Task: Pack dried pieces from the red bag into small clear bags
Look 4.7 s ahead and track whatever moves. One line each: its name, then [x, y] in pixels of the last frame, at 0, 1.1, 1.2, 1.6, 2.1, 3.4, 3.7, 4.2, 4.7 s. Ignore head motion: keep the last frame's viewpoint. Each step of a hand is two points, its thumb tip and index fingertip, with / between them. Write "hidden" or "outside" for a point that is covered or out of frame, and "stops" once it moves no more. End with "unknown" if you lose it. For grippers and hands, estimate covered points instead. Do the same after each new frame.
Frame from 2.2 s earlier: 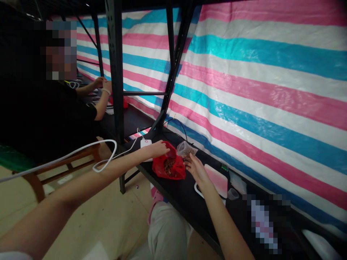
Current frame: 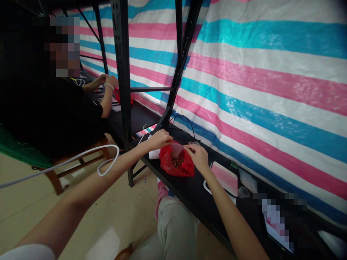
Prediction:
small clear zip bag: [177, 150] [179, 147] [179, 150] [180, 147] [200, 149] [241, 180] [241, 181] [243, 167] [238, 164]
left hand: [172, 143]/[171, 144] [173, 148]/[171, 146] [174, 149]/[171, 146] [180, 147]/[181, 145] [203, 154]/[201, 150] [238, 180]/[236, 176] [244, 182]/[239, 183] [238, 168]/[234, 169] [232, 166]/[228, 167]
right hand: [186, 147]/[183, 146] [189, 146]/[187, 145] [189, 146]/[187, 145] [187, 144]/[186, 144] [206, 142]/[203, 143] [241, 167]/[237, 168] [249, 167]/[247, 160] [245, 174]/[241, 172] [239, 175]/[235, 174]

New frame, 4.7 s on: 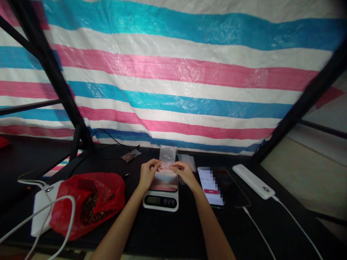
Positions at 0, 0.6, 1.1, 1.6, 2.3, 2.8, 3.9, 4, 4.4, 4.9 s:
small clear zip bag: [168, 157] [168, 156] [168, 155] [170, 157] [169, 156] [169, 157] [188, 156] [187, 160] stops
small clear zip bag: [130, 155] [130, 155] [130, 155] [130, 155] [130, 155] [130, 155] [130, 155] [130, 155] [133, 155] [141, 155]
left hand: [162, 162]/[162, 164] [161, 163]/[161, 166] [161, 163]/[162, 167] [166, 165]/[166, 167] [164, 164]/[165, 166] [165, 166]/[165, 169] [150, 158]/[152, 158] [145, 159]/[145, 155] [132, 162]/[131, 155] [140, 159]/[141, 156]
right hand: [171, 167]/[169, 167] [173, 166]/[173, 167] [174, 164]/[174, 165] [172, 165]/[172, 167] [169, 165]/[169, 167] [167, 167]/[168, 169] [192, 158]/[190, 162] [191, 160]/[191, 161] [196, 158]/[198, 156] [184, 160]/[182, 158]

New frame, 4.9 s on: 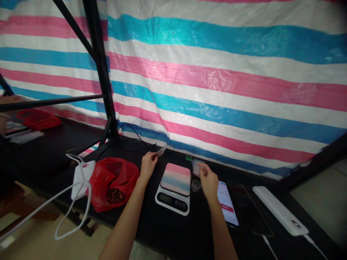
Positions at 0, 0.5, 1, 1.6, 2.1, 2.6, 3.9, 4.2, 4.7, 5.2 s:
small clear zip bag: [159, 153] [181, 167] [179, 172] [178, 167] [180, 171] [158, 180] [98, 177] [95, 176] [95, 181] [91, 179]
red plastic bag of dried pieces: [113, 184] [113, 184] [113, 184] [113, 184] [113, 184] [113, 184] [105, 189] [110, 189] stops
left hand: [157, 157]/[158, 154] [174, 164]/[177, 163] [177, 174]/[177, 175] [182, 173]/[182, 175] [184, 174]/[182, 178] [160, 166]/[157, 171] [85, 171]/[83, 180] [99, 178]/[96, 170] [98, 170]/[100, 171] [96, 168]/[94, 170]
right hand: [200, 168]/[198, 165] [186, 172]/[184, 165] [186, 174]/[188, 162] [179, 173]/[182, 174] [183, 172]/[184, 177] [170, 174]/[171, 176] [117, 173]/[114, 165] [112, 173]/[108, 168] [112, 167]/[107, 169] [112, 164]/[109, 166]

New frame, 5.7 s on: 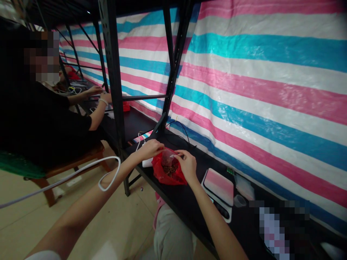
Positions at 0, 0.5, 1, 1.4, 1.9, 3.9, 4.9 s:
small clear zip bag: [169, 156] [171, 156] [172, 155] [172, 155] [171, 153] [231, 179] [235, 184]
right hand: [178, 152]/[177, 150] [179, 155]/[178, 155] [180, 153]/[179, 155] [175, 159]/[176, 153] [177, 158]/[176, 159] [234, 172]/[229, 170] [238, 174]/[236, 170]

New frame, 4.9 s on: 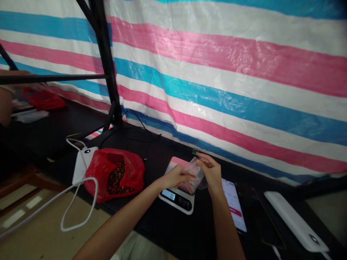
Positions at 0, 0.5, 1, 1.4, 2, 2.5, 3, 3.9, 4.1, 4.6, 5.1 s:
small clear zip bag: [194, 173] [191, 168] [190, 164] [192, 157] [190, 150] [190, 149] [190, 151] [187, 154] [186, 154] [185, 157] [185, 161]
left hand: [197, 180]/[196, 183] [195, 173]/[197, 172] [191, 172]/[191, 167] [186, 161]/[186, 163] [183, 158]/[182, 158] [181, 156]/[181, 157] [184, 160]/[182, 161] [185, 164]/[185, 166] [187, 167]/[187, 168] [185, 165]/[184, 168] [184, 162]/[180, 170]
right hand: [196, 161]/[195, 155] [196, 164]/[194, 160] [196, 163]/[196, 165] [191, 165]/[191, 162] [195, 162]/[191, 162] [194, 162]/[191, 162] [192, 163]/[189, 165] [187, 166]/[185, 169] [185, 168]/[183, 170] [189, 165]/[186, 172] [195, 162]/[189, 172]

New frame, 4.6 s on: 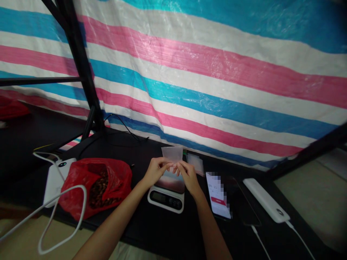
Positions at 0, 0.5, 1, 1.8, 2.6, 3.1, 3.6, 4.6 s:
small clear zip bag: [172, 157] [173, 161] [197, 163] [195, 164] [195, 164] [194, 163] [194, 164] [162, 154]
left hand: [173, 164]/[172, 168] [172, 162]/[169, 170] [154, 148]/[157, 149] [157, 153]/[159, 158] [155, 152]/[157, 157] [154, 153]/[156, 157] [152, 152]/[155, 156] [169, 168]/[167, 167]
right hand: [177, 164]/[174, 171] [182, 161]/[178, 171] [204, 161]/[201, 170] [211, 168]/[207, 162] unknown

